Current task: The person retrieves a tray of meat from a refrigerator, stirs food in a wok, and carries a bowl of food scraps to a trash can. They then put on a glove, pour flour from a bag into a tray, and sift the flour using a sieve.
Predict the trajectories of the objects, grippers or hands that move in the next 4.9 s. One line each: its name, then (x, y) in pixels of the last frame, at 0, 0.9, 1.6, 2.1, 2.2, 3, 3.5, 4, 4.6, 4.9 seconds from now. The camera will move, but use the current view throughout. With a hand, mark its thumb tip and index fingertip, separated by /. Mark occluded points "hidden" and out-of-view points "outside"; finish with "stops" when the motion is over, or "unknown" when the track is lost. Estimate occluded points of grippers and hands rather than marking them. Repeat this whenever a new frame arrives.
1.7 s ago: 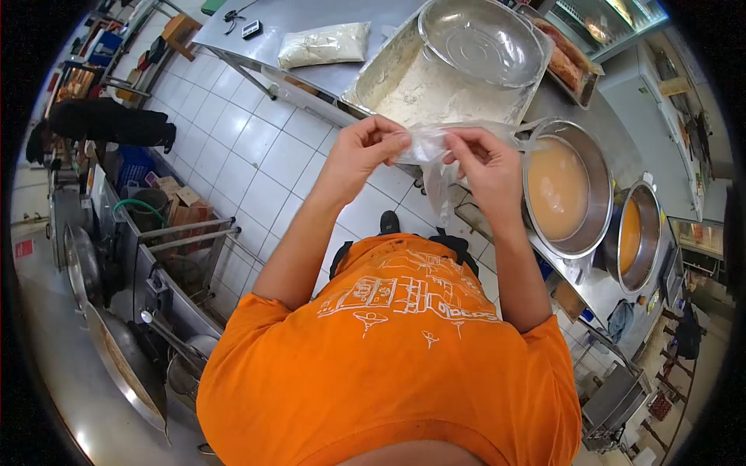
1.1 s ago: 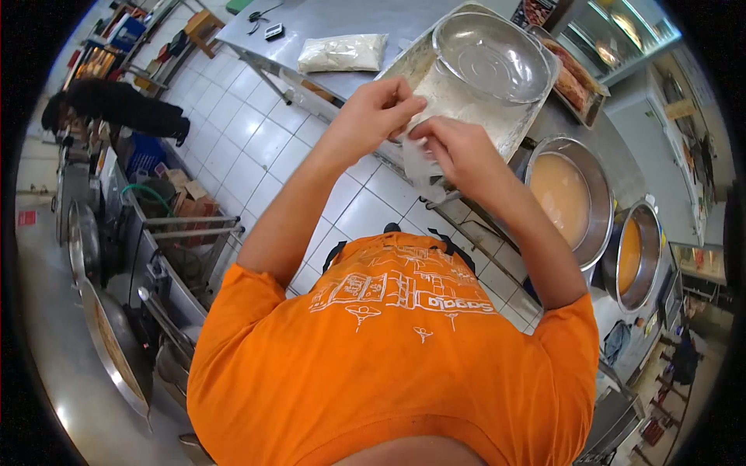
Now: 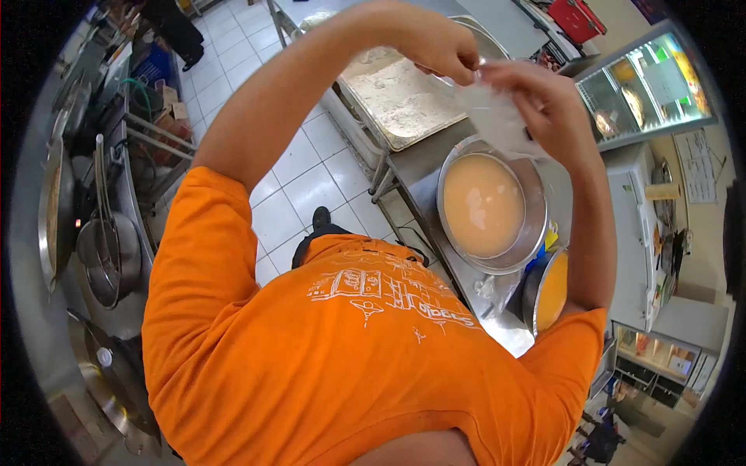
round metal mesh sieve: (480, 49) (480, 49) (480, 49) (480, 49) (480, 49) (480, 49) (480, 49) (462, 22) (474, 43) (479, 49)
left hand: (470, 82)/(446, 79) (327, 52)/(324, 48) (406, 58)/(410, 51) (439, 54)/(439, 49) (434, 50)/(434, 45) (359, 84)/(356, 82) (391, 67)/(390, 70) outside/(415, 13) (422, 15)/(414, 25) (421, 18)/(414, 27)
right hand: (516, 98)/(496, 82) (303, 70)/(312, 61) (471, 43)/(454, 31) (499, 47)/(506, 45) (483, 41)/(496, 43) (448, 64)/(468, 55) (461, 68)/(452, 85) (467, 47)/(466, 49) (418, 61)/(426, 59) (387, 59)/(389, 76)

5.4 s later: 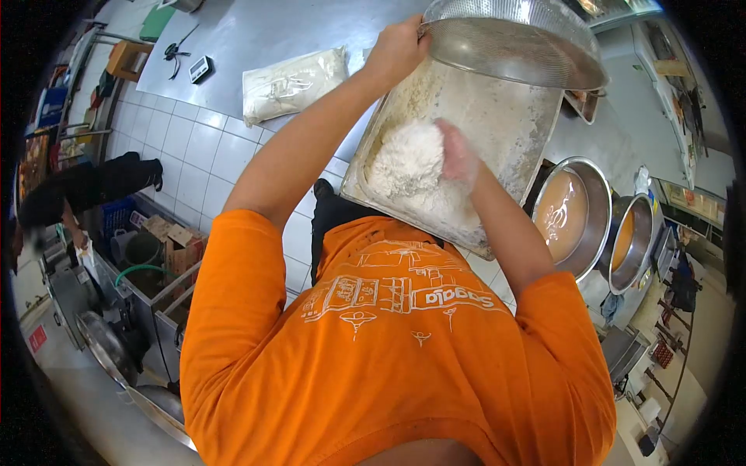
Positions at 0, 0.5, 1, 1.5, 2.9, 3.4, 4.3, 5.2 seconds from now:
round metal mesh sieve: (514, 44) (515, 46) (520, 50) (521, 62) (516, 42) (514, 42) (513, 58) (512, 44)
left hand: (431, 36)/(423, 31) (443, 35)/(439, 32) (444, 28)/(441, 27) (444, 27)/(441, 24) (447, 32)/(437, 27) stops
right hand: (432, 121)/(409, 130) (487, 103)/(503, 103) (461, 96)/(461, 81) (453, 121)/(443, 116) (509, 93)/(509, 95) (459, 101)/(462, 93) (489, 107)/(497, 105) (403, 124)/(381, 128)

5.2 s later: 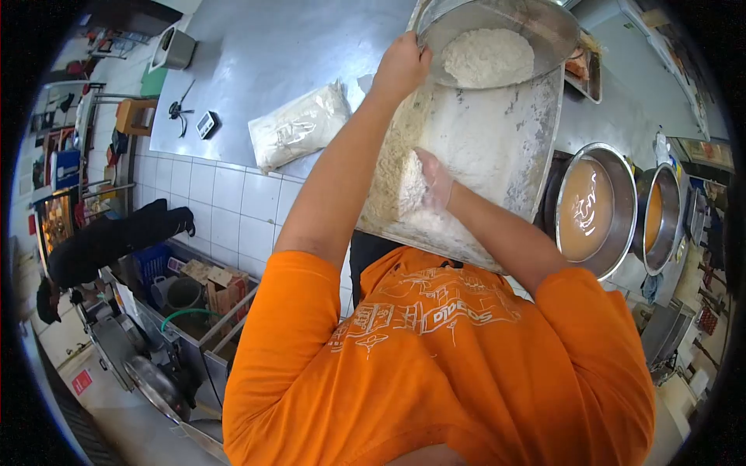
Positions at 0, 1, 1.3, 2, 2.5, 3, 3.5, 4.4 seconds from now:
round metal mesh sieve: (498, 42) (495, 51) (493, 64) (491, 49) (493, 56) (492, 61) (492, 57) (493, 65)
left hand: (428, 50)/(415, 47) (426, 68)/(412, 64) (427, 68)/(413, 62) (425, 68)/(411, 64) (428, 66)/(414, 62) (427, 68)/(415, 66) (423, 61)/(411, 60) (428, 75)/(417, 69)
right hand: (409, 150)/(388, 157) (410, 129)/(416, 111) (420, 174)/(417, 168) (413, 141)/(386, 146) (510, 87)/(492, 88) (408, 140)/(410, 137) (501, 97)/(521, 93) (453, 157)/(454, 158)

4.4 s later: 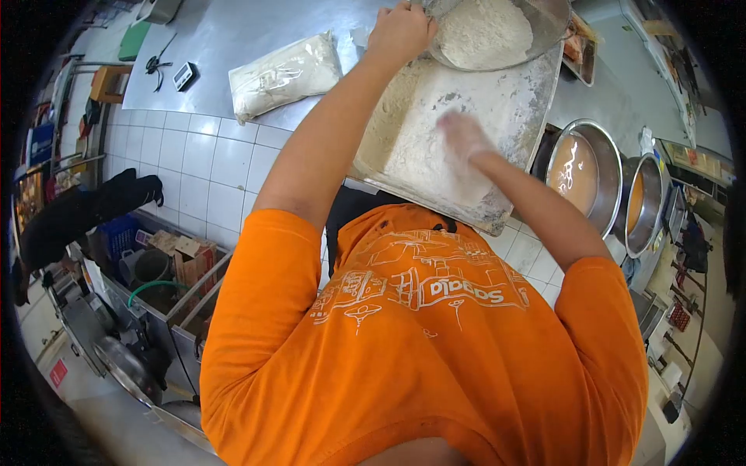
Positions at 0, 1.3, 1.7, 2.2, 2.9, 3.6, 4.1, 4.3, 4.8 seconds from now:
round metal mesh sieve: (498, 28) (473, 32) (471, 49) (458, 46) (456, 38) (470, 30) stops
left hand: (432, 26)/(420, 21) (432, 43)/(431, 60) (426, 48)/(409, 56) (426, 39)/(411, 53) (424, 39)/(410, 52) (381, 30)/(382, 39) (347, 39)/(355, 42) (341, 54)/(347, 59) (363, 79)/(357, 95)
right hand: (445, 114)/(445, 117) (405, 106)/(384, 115) (515, 59)/(496, 61) (387, 129)/(387, 119) (382, 120)/(385, 129) (526, 86)/(508, 83) (386, 125)/(387, 124) (437, 147)/(439, 147) (369, 105)/(357, 113)

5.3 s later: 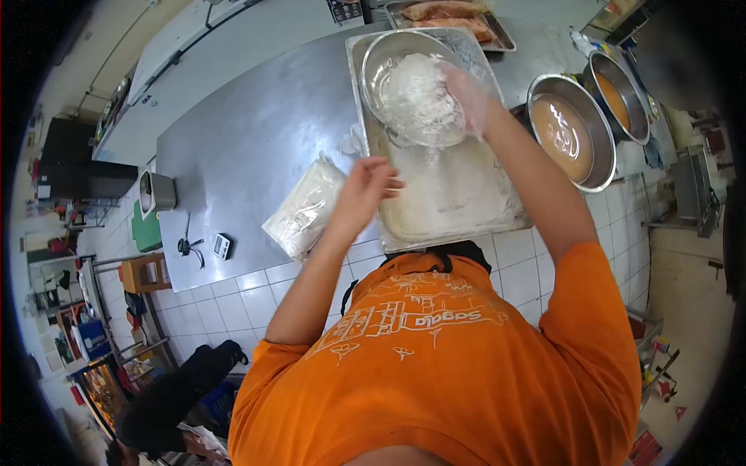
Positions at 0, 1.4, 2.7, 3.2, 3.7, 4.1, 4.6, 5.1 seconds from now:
round metal mesh sieve: (416, 86) (434, 128) (436, 132) (435, 124) (440, 119) (434, 110) (441, 135) (441, 132)
left hand: (387, 170)/(385, 163) (468, 194)/(471, 190) (472, 197)/(484, 195) (428, 185)/(437, 186) (356, 134)/(349, 137) (355, 128)/(349, 122) (359, 145)/(352, 128) (368, 153)/(354, 137)
right hand: (441, 73)/(427, 83) (406, 66)/(399, 60) (417, 65)/(408, 53) (441, 66)/(439, 54) (500, 99)/(504, 87) (493, 86)/(495, 69) (493, 96)/(492, 69) (497, 100)/(501, 80)

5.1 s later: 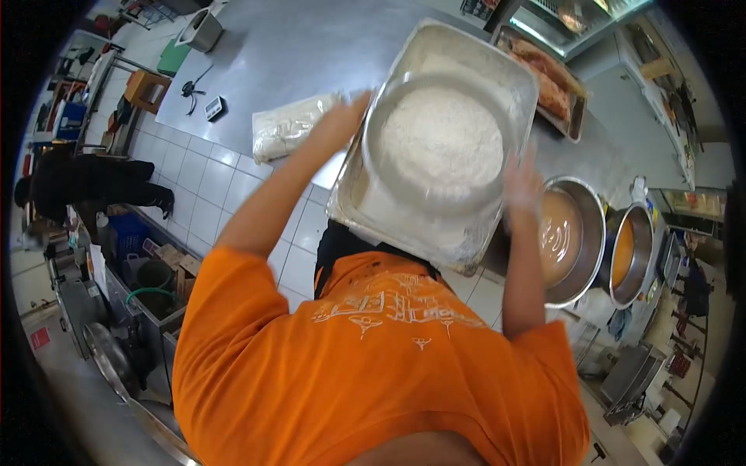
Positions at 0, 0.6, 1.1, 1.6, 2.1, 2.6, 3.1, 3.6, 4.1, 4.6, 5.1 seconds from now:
round metal mesh sieve: (441, 144) (426, 183) (437, 159) (448, 126) (456, 100) (455, 114) (451, 131) (450, 125) (443, 145) (444, 169) (440, 175)
left hand: (367, 115)/(368, 96) (353, 140)/(357, 123) (374, 98)/(379, 93) (379, 79)/(383, 69) (385, 65)/(390, 61) (387, 70)/(391, 68) (382, 83)/(384, 86) (384, 85)/(384, 83) (368, 106)/(368, 106) (364, 108)/(369, 107) (365, 112)/(365, 119)
right hand: (513, 158)/(533, 147) (502, 193)/(520, 191) (511, 173)/(524, 179) (519, 136)/(527, 141) (522, 122)/(529, 129) (519, 144)/(525, 154) (518, 149)/(522, 154) (517, 154)/(518, 155) (513, 160)/(519, 159) (519, 181)/(529, 181) (512, 202)/(521, 190)

